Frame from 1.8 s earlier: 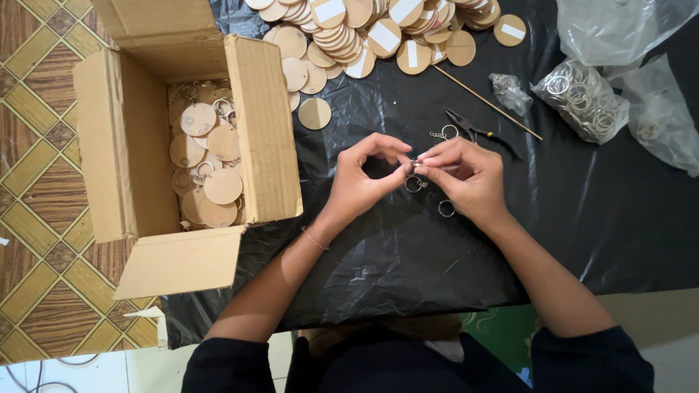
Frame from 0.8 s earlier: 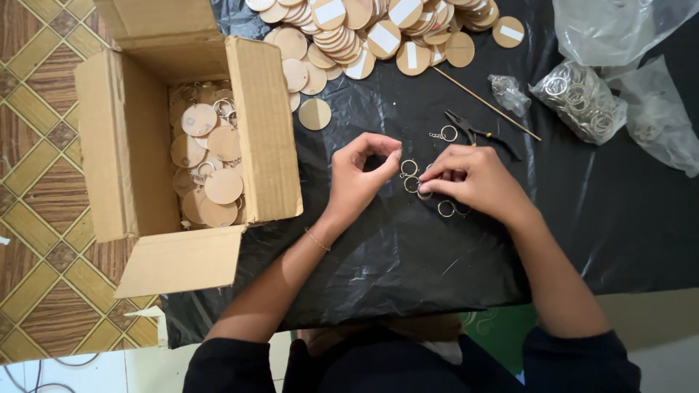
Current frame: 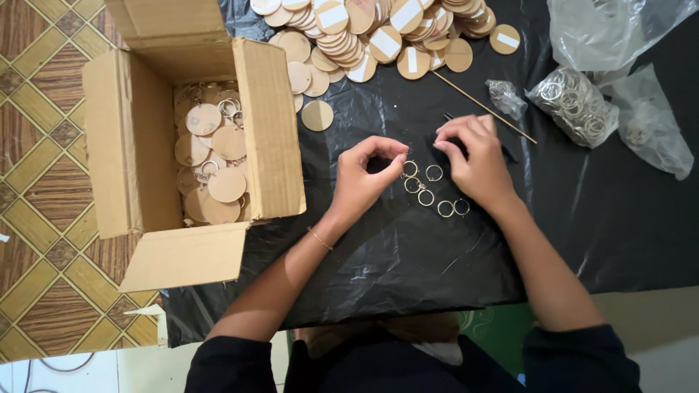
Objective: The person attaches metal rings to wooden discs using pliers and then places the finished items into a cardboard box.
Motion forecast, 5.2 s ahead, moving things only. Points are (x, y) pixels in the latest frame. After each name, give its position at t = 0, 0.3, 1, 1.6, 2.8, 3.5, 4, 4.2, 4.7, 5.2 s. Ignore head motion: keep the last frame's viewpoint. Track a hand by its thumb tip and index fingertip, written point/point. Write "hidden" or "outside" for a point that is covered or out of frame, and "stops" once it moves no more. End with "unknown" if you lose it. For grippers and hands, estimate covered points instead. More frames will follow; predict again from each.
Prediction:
round wooden disc with hole: (296, 76) (296, 76) (296, 76) (296, 76) (296, 76) (300, 82) (303, 106) (353, 121) (410, 157) (414, 157)
metal key ring with chain: (443, 138) (433, 170) stops
pale round wooden disc: (315, 81) (315, 81) (315, 81) (315, 81) (315, 81) (323, 89) (346, 102) (363, 113) stops
left hand: (406, 157)/(406, 147) (410, 164)/(410, 154) (416, 169)/(414, 157) (415, 167)/(413, 156) (390, 153)/(400, 147) (324, 119)/(322, 98) (334, 102)/(332, 92) (340, 112)/(347, 115) (410, 158)/(408, 139) (412, 165)/(418, 149)
right hand: (437, 141)/(440, 143) (432, 151)/(431, 153) (423, 158)/(425, 160) (424, 157)/(424, 159) (431, 154)/(435, 147) (436, 143)/(437, 139) (433, 145)/(434, 141) (433, 145)/(433, 143) (430, 150)/(428, 146) (428, 153)/(429, 146)

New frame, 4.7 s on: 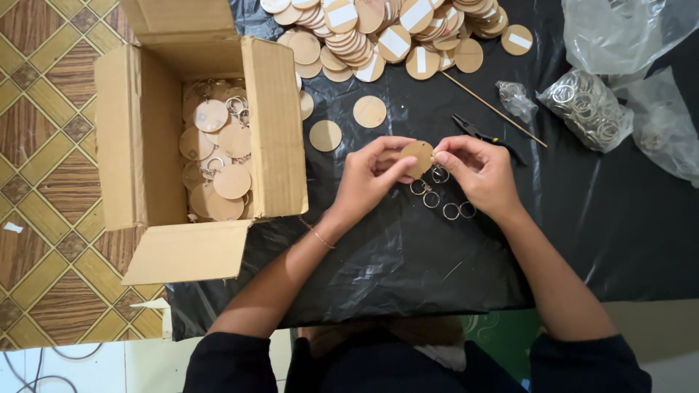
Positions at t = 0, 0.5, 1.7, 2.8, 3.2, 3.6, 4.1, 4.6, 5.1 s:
round wooden disc with hole: (416, 158) (420, 158) (404, 166) (404, 167) (405, 168) (403, 170) (404, 170) (402, 168) (412, 161)
left hand: (416, 160)/(415, 140) (417, 166)/(424, 151) (416, 168)/(420, 162) (417, 164)/(418, 163) (417, 165)/(420, 162) (418, 165)/(419, 161) (420, 164)/(420, 161) (418, 164)/(420, 160) (415, 166)/(420, 149)
right hand: (436, 152)/(435, 148) (434, 155)/(436, 147) (432, 156)/(437, 148) (427, 159)/(427, 152) (426, 160)/(425, 153) (425, 160)/(424, 152) (428, 164)/(430, 155) stops

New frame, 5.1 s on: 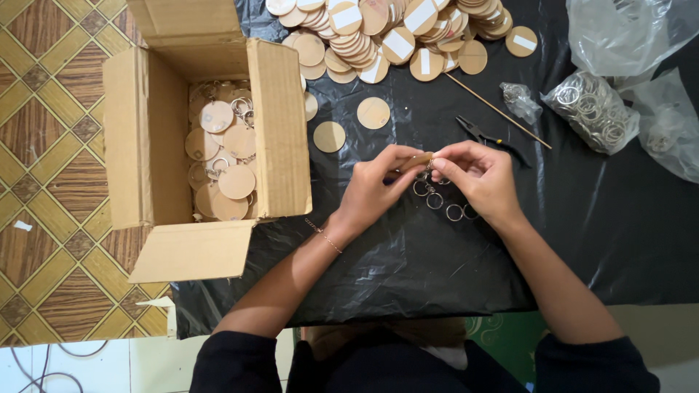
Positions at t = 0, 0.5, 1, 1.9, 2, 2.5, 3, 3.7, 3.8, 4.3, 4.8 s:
black needle-nose pliers: (489, 139) (489, 139) (489, 139) (489, 139) (489, 139) (489, 139) (489, 144) (455, 135) (453, 136) (451, 141) (449, 141)
round wooden disc with hole: (415, 163) (413, 164) (412, 170) (406, 160) (405, 160) (403, 162) (385, 144) (382, 145) (384, 145) (388, 147) (391, 147)
metal key ring with chain: (437, 175) (439, 175) (437, 174) (438, 173) (437, 173) (422, 171) (407, 153) (401, 152) (399, 153) (401, 155) (406, 155)
left hand: (419, 168)/(423, 150) (420, 166)/(431, 158) (419, 173)/(427, 162) (421, 165)/(424, 158) (422, 165)/(425, 158) (422, 166)/(421, 162) (399, 145)/(397, 148) (397, 143)/(398, 140) (398, 144)/(398, 143) stops
right hand: (435, 162)/(436, 154) (438, 160)/(455, 156) (439, 159)/(461, 173) (432, 160)/(438, 156) (432, 161)/(436, 158) (430, 156)/(431, 159) (486, 175)/(498, 172) (458, 154)/(467, 152) (461, 152)/(471, 148) (458, 152)/(468, 151) (456, 150)/(464, 155)

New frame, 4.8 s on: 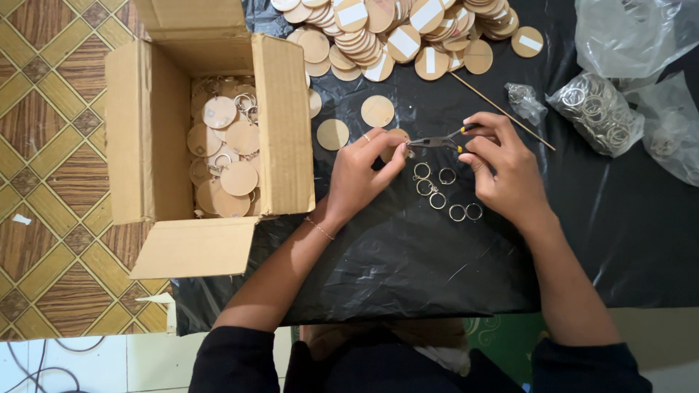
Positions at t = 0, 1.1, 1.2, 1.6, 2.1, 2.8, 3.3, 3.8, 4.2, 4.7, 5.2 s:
black needle-nose pliers: (453, 141) (455, 139) (456, 136) (456, 138) (455, 144) (450, 163) (449, 165) (449, 167) (451, 147) (458, 142) (457, 142)
metal key ring with chain: (410, 154) (410, 156) (410, 149) (412, 151) (408, 155) (412, 174) (405, 179) (406, 178) (410, 175) (415, 171) (420, 168)
left hand: (404, 146)/(406, 144) (401, 144)/(406, 145) (401, 141)/(408, 139) (408, 145)/(407, 132) (405, 142)/(410, 139) (413, 167)/(416, 156) (415, 175)/(413, 160) (418, 176)/(415, 160) (414, 160)/(404, 146) (406, 158)/(395, 118) (407, 155)/(403, 127)
right hand: (459, 149)/(467, 154) (459, 145)/(471, 148) (462, 146)/(474, 152) (462, 147)/(470, 153) (464, 153)/(466, 158) (464, 167)/(461, 176) (462, 169)/(457, 180) (461, 169)/(459, 181) (461, 157)/(458, 160) (465, 152)/(469, 155) (466, 149)/(471, 156)

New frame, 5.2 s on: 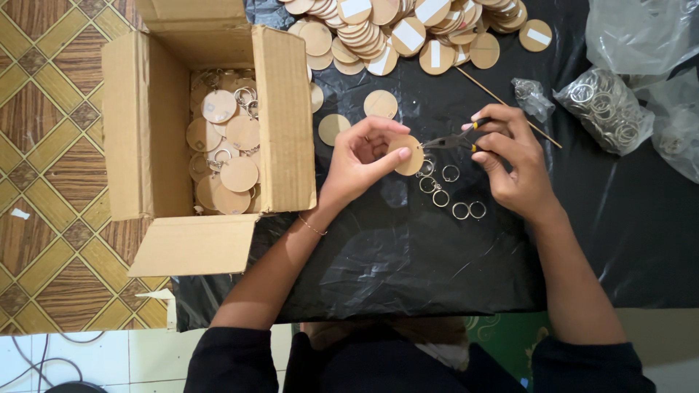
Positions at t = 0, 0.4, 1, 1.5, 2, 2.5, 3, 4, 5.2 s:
black needle-nose pliers: (463, 140) (460, 138) (458, 142) (450, 141) (448, 142) (446, 144) (448, 144) (457, 141) (461, 136)
metal key ring with chain: (425, 166) hidden hidden hidden hidden hidden hidden hidden (409, 135)
left hand: (411, 153)/(407, 124) (411, 146)/(410, 136) (411, 152)/(407, 148) (405, 145)/(400, 144) (408, 148)/(403, 145) (407, 148)/(403, 143) (407, 148)/(404, 145) (411, 157)/(411, 128) (415, 153)/(419, 119)
right hand: (472, 147)/(477, 154) (468, 147)/(474, 152) (468, 151)/(475, 156) (458, 157)/(464, 161) (456, 156)/(461, 160) (455, 159)/(459, 163) (455, 158)/(462, 161) (466, 156)/(471, 160) (472, 144)/(471, 157)

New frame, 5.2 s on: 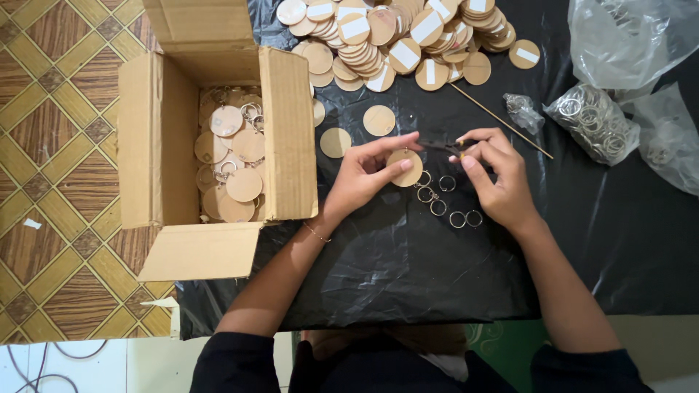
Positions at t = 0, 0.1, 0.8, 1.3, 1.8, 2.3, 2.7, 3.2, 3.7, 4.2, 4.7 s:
black needle-nose pliers: (455, 147) (462, 147) (452, 161) (460, 152) (443, 154) (438, 152) (444, 149) (460, 144) (455, 139) (473, 150) (478, 145)
round wooden disc with hole: (404, 167) (404, 167) (422, 176) (414, 175) (410, 227) (138, 198) (212, 180) (246, 187) (252, 182) stops
metal key ring with chain: (406, 146) (404, 146) (401, 145) (398, 145) (396, 198) (106, 141) (203, 149) (234, 136) hidden hidden hidden
left hand: (412, 163)/(415, 131) (412, 164)/(414, 127) (419, 166)/(419, 147) (422, 168)/(420, 151) (416, 225)/(422, 213) (142, 154)/(132, 114) (203, 155)/(220, 140) (236, 167)/(245, 149) (238, 160)/(242, 153) (265, 195)/(264, 173) (405, 255)/(420, 227)
right hand: (466, 154)/(465, 167) (467, 151)/(462, 164) (427, 188)/(441, 183) (462, 153)/(450, 173) (449, 155)/(435, 156) (442, 158)/(425, 160) (449, 157)/(434, 158) (477, 145)/(446, 149) (470, 141)/(452, 144) (466, 152)/(478, 159) (479, 160)/(481, 158)

